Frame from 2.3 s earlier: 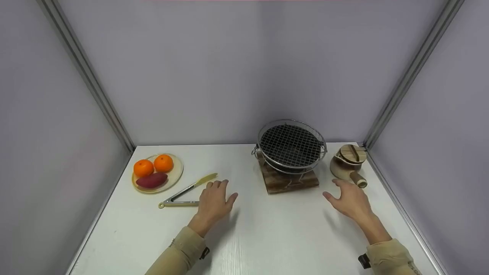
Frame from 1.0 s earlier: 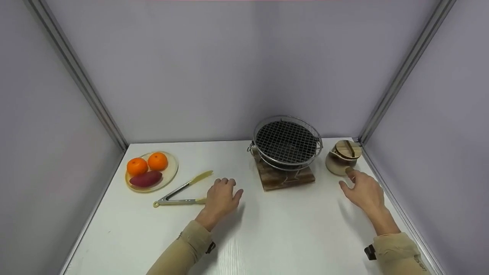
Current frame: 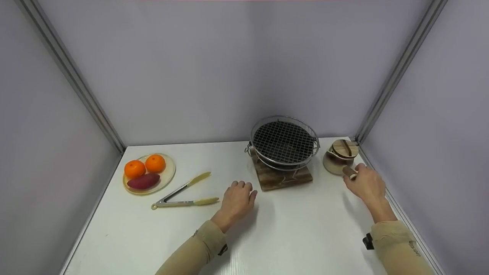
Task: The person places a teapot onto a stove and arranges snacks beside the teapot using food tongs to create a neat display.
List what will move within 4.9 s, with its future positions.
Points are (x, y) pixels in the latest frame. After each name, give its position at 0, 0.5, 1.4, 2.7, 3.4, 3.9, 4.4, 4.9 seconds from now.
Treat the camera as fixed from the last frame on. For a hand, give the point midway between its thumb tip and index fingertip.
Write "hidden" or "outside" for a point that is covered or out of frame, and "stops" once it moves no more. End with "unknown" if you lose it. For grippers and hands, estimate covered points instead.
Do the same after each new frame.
left hand: (252, 191) (262, 193) (274, 194) (277, 188) (274, 185) stops

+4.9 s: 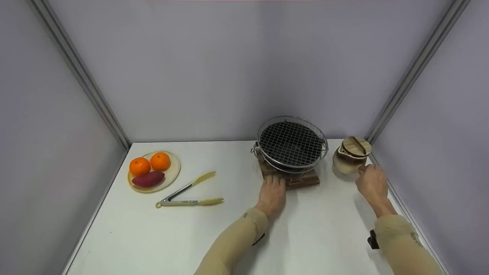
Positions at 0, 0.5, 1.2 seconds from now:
ceramic teapot with wooden lid and side handle: (351, 157) (353, 149) (353, 137)
right hand: (363, 172) (367, 165) (370, 153)

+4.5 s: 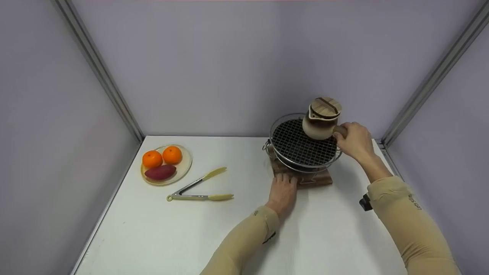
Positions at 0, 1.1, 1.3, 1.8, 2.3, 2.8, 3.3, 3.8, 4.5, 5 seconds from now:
left hand: (290, 185) (288, 187) (288, 189) (284, 188) (277, 184) (271, 181) (261, 177) (249, 172) (238, 173) (228, 174)
right hand: (338, 131) (344, 130) (345, 129) (351, 133) (355, 140) (354, 152) (351, 163) (346, 171) (340, 178) (335, 182)

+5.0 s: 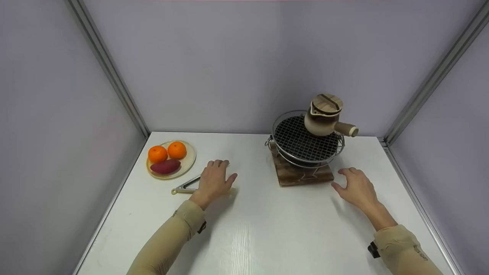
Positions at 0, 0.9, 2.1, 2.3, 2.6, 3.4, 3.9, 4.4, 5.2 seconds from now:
metal tongs with yellow tips: (191, 185) (191, 185) (191, 185) (191, 185) (203, 182) (204, 181) (204, 180) (203, 178) (194, 169)
left hand: (231, 168) (220, 171) (209, 182) (207, 183) (204, 186) (202, 189) (202, 188) (201, 184) (189, 175)
right hand: (336, 178) (322, 185) (317, 181) (316, 180) (315, 179) (318, 177) stops

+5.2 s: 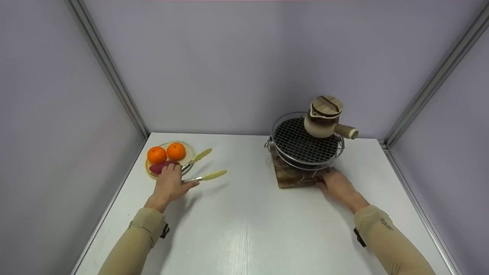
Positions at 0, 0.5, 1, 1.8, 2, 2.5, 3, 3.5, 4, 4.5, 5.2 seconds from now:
metal tongs with yellow tips: (192, 171) (181, 165) (171, 163) (154, 163) (151, 163) (144, 164) (140, 165) (139, 166) (139, 164) (141, 163) (143, 163)
left hand: (188, 177) (179, 171) (168, 169) (153, 171) (149, 172) (142, 173) (138, 173) (139, 172) (139, 170) stops

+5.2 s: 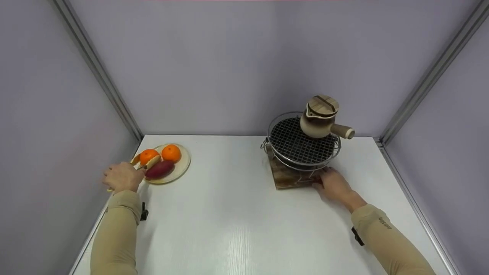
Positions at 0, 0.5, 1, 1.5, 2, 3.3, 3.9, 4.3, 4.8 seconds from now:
metal tongs with yellow tips: (137, 167) (135, 164) (135, 163) (140, 159) (147, 153) (167, 144) (176, 141) (184, 138) (194, 137)
orange tangerine: (149, 157) (147, 154) (147, 150) (154, 144) (164, 139) (186, 130) (198, 127) (206, 125) (216, 126)
left hand: (133, 172) (133, 171) (132, 170) (139, 168) (146, 163) (165, 151) (175, 148) (182, 146) (191, 146)

